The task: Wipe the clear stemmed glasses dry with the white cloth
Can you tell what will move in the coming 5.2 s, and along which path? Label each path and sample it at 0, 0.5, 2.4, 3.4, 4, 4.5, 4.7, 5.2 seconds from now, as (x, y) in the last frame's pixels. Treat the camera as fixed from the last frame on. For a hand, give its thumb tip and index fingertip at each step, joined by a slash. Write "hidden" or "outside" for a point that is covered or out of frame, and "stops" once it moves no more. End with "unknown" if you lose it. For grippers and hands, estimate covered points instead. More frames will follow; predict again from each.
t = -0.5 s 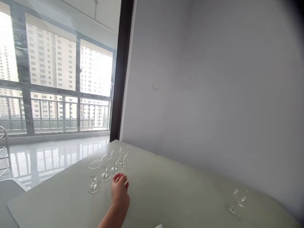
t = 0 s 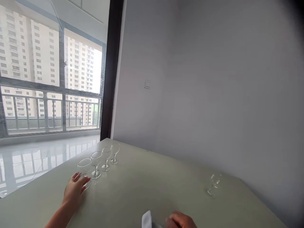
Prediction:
clear stemmed glass: (85, 172) (94, 174) (164, 191) (160, 196) (160, 189) (157, 185) (156, 184) (160, 188)
white cloth: hidden (159, 206) (165, 203) (162, 202) (183, 187) (161, 180) (161, 180) (169, 195)
left hand: (90, 175)/(83, 171) (100, 177)/(97, 176) (154, 188)/(163, 184) (151, 193)/(160, 192) (163, 204)/(162, 193) unknown

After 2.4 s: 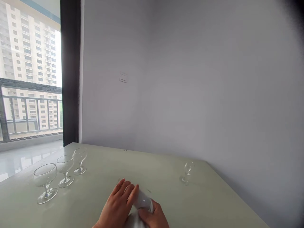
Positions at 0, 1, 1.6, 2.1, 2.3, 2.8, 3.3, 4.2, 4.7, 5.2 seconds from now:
clear stemmed glass: (138, 198) (133, 205) (133, 197) (129, 193) (128, 192) (132, 196) (139, 186) (143, 196) (140, 193) (138, 186)
white cloth: (141, 209) (137, 210) (158, 187) (135, 186) (135, 185) (142, 202) (148, 196) (154, 202) (144, 191) (136, 193)
left hand: (128, 195)/(139, 188) (124, 203)/(135, 198) (136, 213)/(137, 199) unknown
right hand: (137, 211)/(135, 204) outside/(127, 219) (162, 190)/(151, 181) (133, 204)/(131, 186) (131, 199)/(127, 186) (143, 181)/(137, 177) (146, 177)/(149, 182) (154, 188)/(153, 183) (154, 179)/(141, 191) (138, 192)/(133, 196)

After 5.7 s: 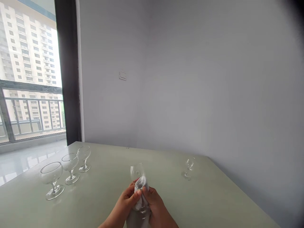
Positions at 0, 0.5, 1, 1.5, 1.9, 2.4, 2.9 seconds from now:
clear stemmed glass: (139, 182) (134, 186) (120, 177) (121, 178) (120, 176) (122, 175) (112, 171)
white cloth: (140, 199) (139, 204) (131, 204) (131, 194) (135, 204) (132, 211) (132, 218)
left hand: (141, 189)/(144, 188) (140, 190)/(140, 182) (125, 176)/(121, 172) (128, 179)/(130, 180) (127, 181)/(125, 177) (129, 179)/(127, 175) (120, 171)/(117, 169)
right hand: (144, 187)/(136, 191) (138, 191)/(134, 199) (131, 202)/(132, 206) (126, 211)/(120, 197) (135, 194)/(135, 188) (131, 201)/(132, 195) (132, 204)/(131, 197)

